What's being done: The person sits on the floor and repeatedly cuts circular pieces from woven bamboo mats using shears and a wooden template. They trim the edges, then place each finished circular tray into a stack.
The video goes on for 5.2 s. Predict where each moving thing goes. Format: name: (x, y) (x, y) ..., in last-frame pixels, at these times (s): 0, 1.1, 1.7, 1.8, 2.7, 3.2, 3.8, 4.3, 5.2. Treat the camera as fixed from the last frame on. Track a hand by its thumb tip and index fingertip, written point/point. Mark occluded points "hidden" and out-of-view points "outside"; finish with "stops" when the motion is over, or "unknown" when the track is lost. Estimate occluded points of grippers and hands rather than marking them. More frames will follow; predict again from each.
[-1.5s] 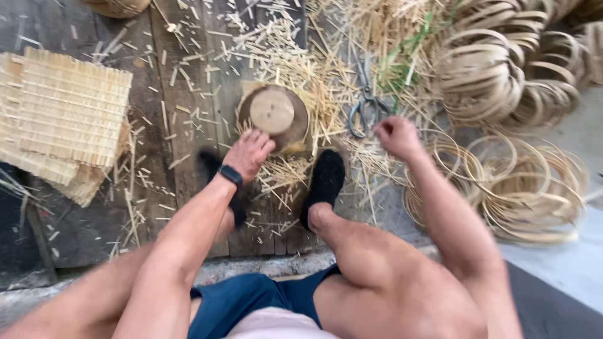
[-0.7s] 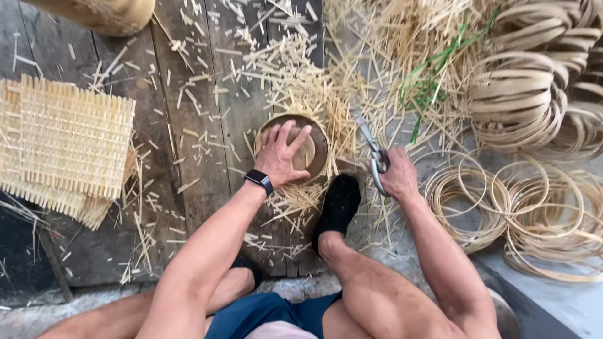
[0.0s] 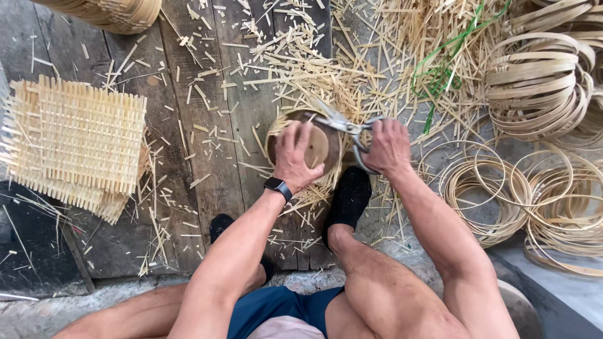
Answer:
metal shears: (352, 130) (345, 128) (353, 131) (351, 130) (361, 125) (362, 130) (353, 129) (351, 130) (408, 104)
left hand: (321, 164)/(305, 120) (312, 170)/(302, 124) (305, 177)/(310, 133) (302, 179)/(311, 134) (304, 178)/(316, 136) (318, 168)/(302, 123) (318, 167)/(316, 125) (307, 176)/(326, 142) (307, 113)/(300, 112)
right hand: (362, 142)/(381, 132) (363, 145)/(379, 130) (365, 137)/(378, 134) (358, 140)/(376, 129) (373, 139)/(388, 130) (370, 140)/(386, 136) (367, 145)/(384, 129) (362, 144)/(382, 128) (335, 139)/(339, 140)

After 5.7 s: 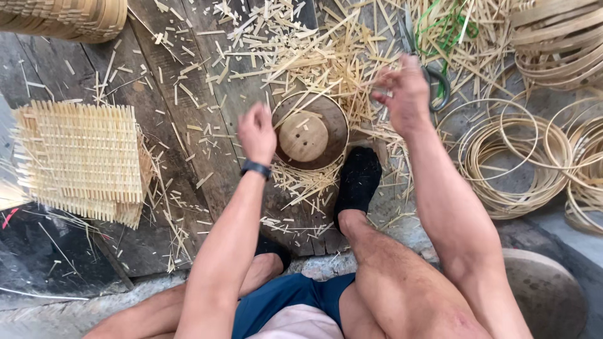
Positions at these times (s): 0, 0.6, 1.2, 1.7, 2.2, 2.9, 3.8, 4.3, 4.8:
round wooden template: (309, 132) (308, 129) (303, 120) (317, 132) (417, 102) (328, 131) (311, 146) (286, 118) (286, 118)
round woven bamboo tray: (309, 132) (308, 129) (303, 120) (305, 125) (278, 123) (209, 27) outside hidden hidden
woven bamboo mat: (87, 152) (87, 152) (87, 152) (87, 152) (87, 152) (87, 152) (87, 152) (67, 148) (143, 101)
left hand: (269, 106)/(264, 104) (274, 130)/(275, 129) (286, 148)/(288, 143) (293, 150)/(288, 126) (233, 106)/(238, 127) (221, 99)/(232, 87) outside (138, 152)/(88, 137) (162, 146)/(163, 131)
right hand: (394, 67)/(382, 77) (349, 123)/(346, 122) (332, 137)/(332, 139) (316, 134)/(331, 117) (428, 112)/(427, 93) (351, 125)/(338, 120) (329, 137)/(328, 138) (323, 140)/(316, 152) (344, 123)/(335, 125)

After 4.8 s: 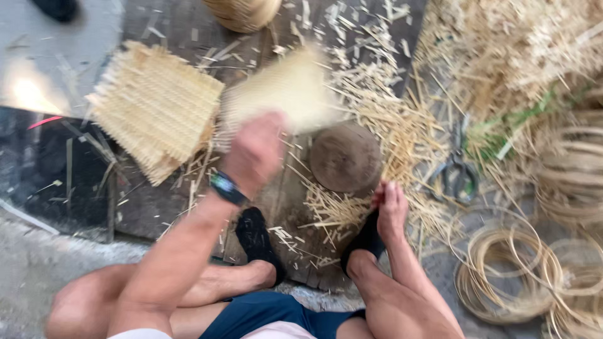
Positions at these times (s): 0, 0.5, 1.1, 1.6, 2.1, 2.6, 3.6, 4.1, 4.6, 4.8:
woven bamboo mat: (281, 97) (352, 160) stops
thin bamboo hoop: hidden hidden (509, 250) (489, 233) (352, 199) (339, 193) (343, 167) (348, 161) stops
left hand: (271, 135)/(279, 124) (317, 157)/(308, 146) (299, 158)/(278, 135) (360, 199)/(366, 192) (309, 161)/(325, 156) (294, 143)/(291, 163) (308, 149)/(306, 143) (313, 153)/(313, 144) stops
right hand: (393, 184)/(383, 183) (377, 176)/(383, 175) (453, 233)/(472, 226) (474, 284)/(482, 280) (443, 190)/(413, 189) (403, 169)/(406, 201) (385, 179)/(389, 173) (385, 173)/(390, 169) stops

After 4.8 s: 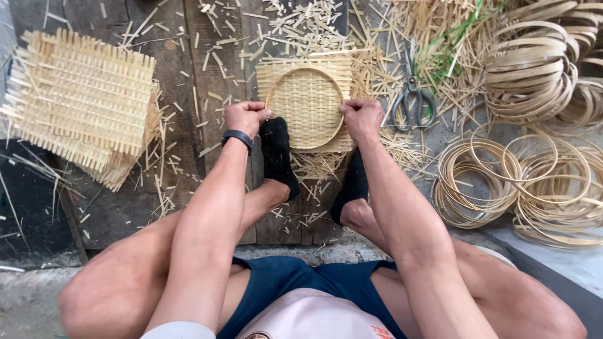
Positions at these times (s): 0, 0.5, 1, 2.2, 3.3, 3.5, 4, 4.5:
metal shears: (412, 89) (412, 89) (412, 89) (412, 89) (372, 117) (354, 105) (358, 102) (371, 103)
round wooden template: hidden hidden hidden (308, 92) (311, 110) stops
woven bamboo mat: (305, 103) (305, 103) (311, 94) (331, 86) (309, 111) stops
left hand: (269, 111)/(264, 104) (267, 114)/(263, 110) (300, 71)/(300, 68) (317, 106)/(315, 94) (326, 137)/(319, 87) (332, 130)/(311, 89) (327, 138)/(322, 91) (313, 146)/(327, 100)
right hand: (342, 107)/(347, 102) (338, 106)/(343, 101) (284, 132)/(281, 105) (449, 105)/(450, 114) (370, 133)/(388, 124) (361, 120)/(378, 109) (370, 112)/(382, 104) (372, 114)/(391, 106)

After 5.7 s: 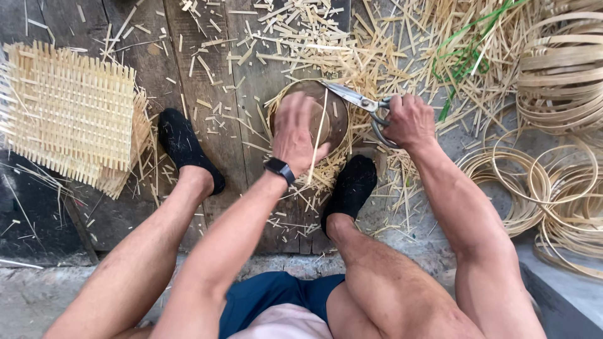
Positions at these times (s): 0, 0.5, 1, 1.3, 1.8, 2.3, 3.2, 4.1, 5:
left hand: (324, 149)/(309, 97) (324, 142)/(303, 93) (317, 150)/(315, 100) (316, 152)/(318, 101) (324, 146)/(303, 98) (316, 156)/(309, 102) (320, 154)/(323, 110) (327, 156)/(324, 109) (312, 169)/(329, 126)

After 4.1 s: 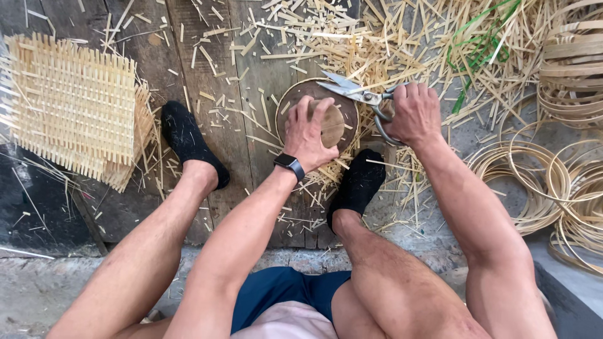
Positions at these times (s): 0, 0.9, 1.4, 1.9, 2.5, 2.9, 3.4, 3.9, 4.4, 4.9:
metal shears: (370, 98) (389, 98) (417, 113) (486, 30) (418, 41) (423, 74) stops
round wooden template: (318, 119) (314, 124) (317, 114) (334, 126) (334, 126) (334, 126) (334, 126) (329, 137) (321, 117) (312, 170)
thin bamboo hoop: (318, 118) (314, 123) (317, 113) (334, 124) (334, 124) (334, 124) (334, 124) (329, 135) (321, 117) (299, 157)
left hand: (333, 149)/(330, 100) (318, 162)/(336, 117) (331, 147)/(329, 101) (334, 129)/(305, 84) (319, 117)/(289, 97) (326, 87)/(319, 85) (334, 84)/(328, 80) (289, 110)/(284, 108) (306, 131)/(310, 131) (316, 124)/(310, 106)
right hand: (389, 112)/(405, 101) (403, 111)/(417, 104) (408, 128)/(425, 132) (454, 54)/(462, 58) (392, 65)/(404, 76) (376, 124)/(380, 119) (359, 123)/(364, 122) (354, 131)/(356, 132) (354, 129)/(351, 131) (339, 130)/(364, 97)

